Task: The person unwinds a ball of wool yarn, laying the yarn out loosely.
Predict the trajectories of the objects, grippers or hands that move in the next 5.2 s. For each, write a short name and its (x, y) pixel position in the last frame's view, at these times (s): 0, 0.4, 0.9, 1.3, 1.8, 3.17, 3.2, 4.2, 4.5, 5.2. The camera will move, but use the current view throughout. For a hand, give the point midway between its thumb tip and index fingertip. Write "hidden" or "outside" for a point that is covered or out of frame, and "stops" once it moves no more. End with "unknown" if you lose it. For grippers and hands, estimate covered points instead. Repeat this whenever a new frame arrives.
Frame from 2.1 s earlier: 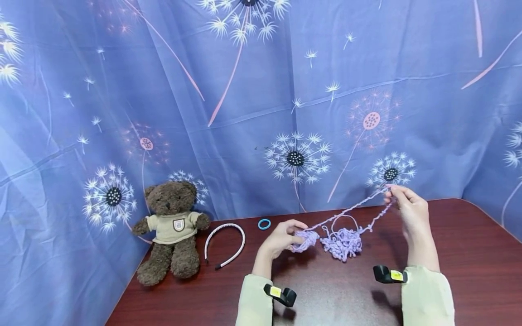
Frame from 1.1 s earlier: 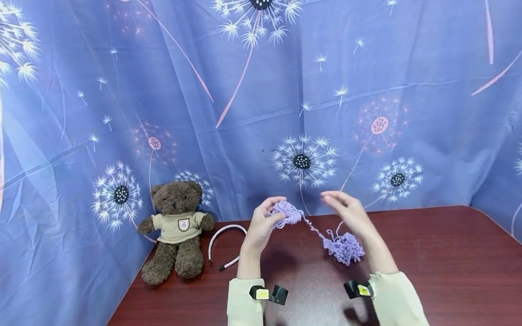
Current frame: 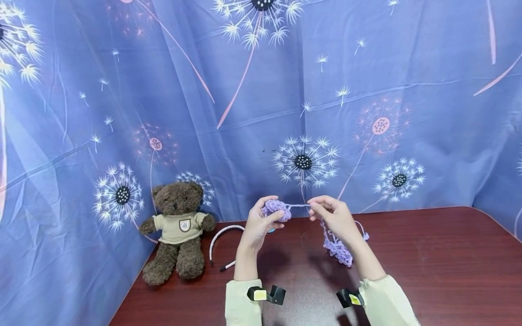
lavender yarn ball: (277, 211) (267, 209) (260, 210) (258, 209) (250, 210) (274, 210) (274, 210) (264, 209) (263, 208) (267, 211)
left hand: (283, 206) (274, 206) (266, 206) (264, 206) (255, 206) (281, 206) (281, 206) (271, 206) (269, 206) (269, 209)
right hand: (313, 203) (344, 190) (380, 186) (411, 188) (424, 191) (291, 214) (291, 214) (332, 196) (351, 192) (383, 188)

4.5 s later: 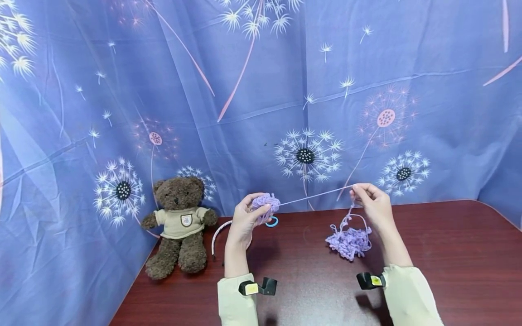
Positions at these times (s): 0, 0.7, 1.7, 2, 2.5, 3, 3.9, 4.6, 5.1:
lavender yarn ball: (265, 204) (269, 206) (264, 213) (261, 213) (264, 211) (274, 209) (287, 208) (297, 195) (297, 200)
left hand: (271, 201) (270, 205) (267, 204) (264, 203) (261, 203) (272, 201) (285, 198) (291, 199) (300, 205)
right hand: (355, 187) (388, 183) (412, 186) (419, 187) (417, 188) (370, 187) (284, 223) (301, 214) (298, 219)

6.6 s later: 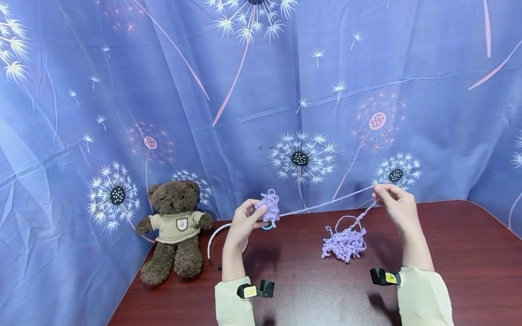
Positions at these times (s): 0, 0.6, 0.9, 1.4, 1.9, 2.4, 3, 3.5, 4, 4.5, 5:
lavender yarn ball: (268, 207) (267, 204) (271, 202) (278, 202) (284, 209) (281, 203) (284, 204) (295, 228) (285, 232) (274, 223) (278, 224)
left hand: (269, 207) (267, 207) (270, 205) (277, 203) (292, 212) (282, 208) (286, 204) (298, 228) (294, 227) (281, 220) (281, 219)
right hand: (377, 187) (355, 199) (330, 206) (294, 213) (301, 209) (314, 203) (306, 212) (318, 203) (325, 198) (364, 188) (385, 185)

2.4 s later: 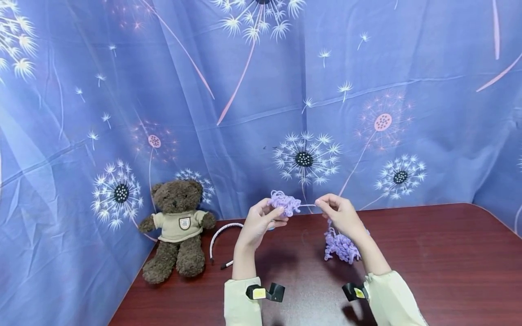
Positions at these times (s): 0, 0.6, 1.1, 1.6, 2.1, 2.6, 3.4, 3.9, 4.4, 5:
lavender yarn ball: (285, 204) (288, 204) (299, 229) (289, 232) (278, 224) (282, 225) (267, 215) (252, 210) (267, 209) (282, 215)
left hand: (286, 208) (290, 205) (302, 229) (298, 228) (285, 220) (285, 219) (270, 210) (257, 207) (271, 206) (286, 210)
right hand: (318, 204) (310, 213) (322, 204) (330, 199) (369, 189) (390, 187) (411, 188) (416, 190) (394, 188) (301, 202)

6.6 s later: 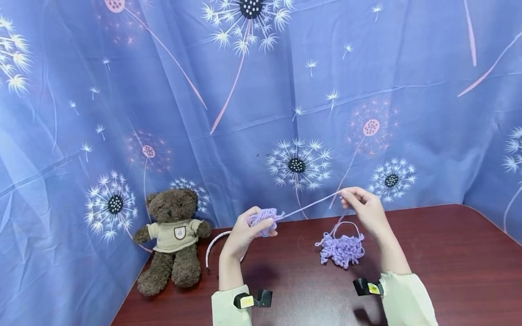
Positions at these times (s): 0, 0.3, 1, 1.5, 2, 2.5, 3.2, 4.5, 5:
lavender yarn ball: (264, 221) (261, 218) (265, 231) (264, 218) (270, 207) (276, 207) (286, 209) (285, 209) (289, 213)
left hand: (272, 221) (269, 217) (269, 229) (271, 218) (278, 204) (283, 204) (292, 214) (286, 211) (290, 214)
right hand: (342, 194) (367, 188) (389, 188) (374, 195) (307, 210) (286, 225) (309, 203) (304, 211) (300, 219)

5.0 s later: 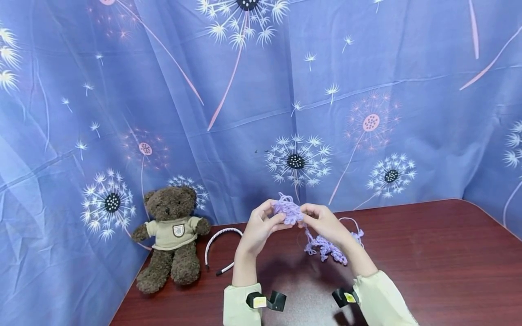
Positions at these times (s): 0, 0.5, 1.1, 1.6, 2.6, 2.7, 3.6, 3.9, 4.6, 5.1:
lavender yarn ball: (288, 210) (285, 221) (267, 213) (258, 212) (279, 212) (280, 212) (261, 205) (258, 208) (249, 208) (247, 213)
left hand: (289, 211) (286, 213) (263, 208) (256, 208) (277, 207) (277, 207) (259, 204) (257, 206) (245, 205) (245, 206)
right hand: (300, 217) (322, 198) (359, 187) (385, 184) (311, 207) (302, 214) (325, 204) (354, 190) (386, 186) (391, 188)

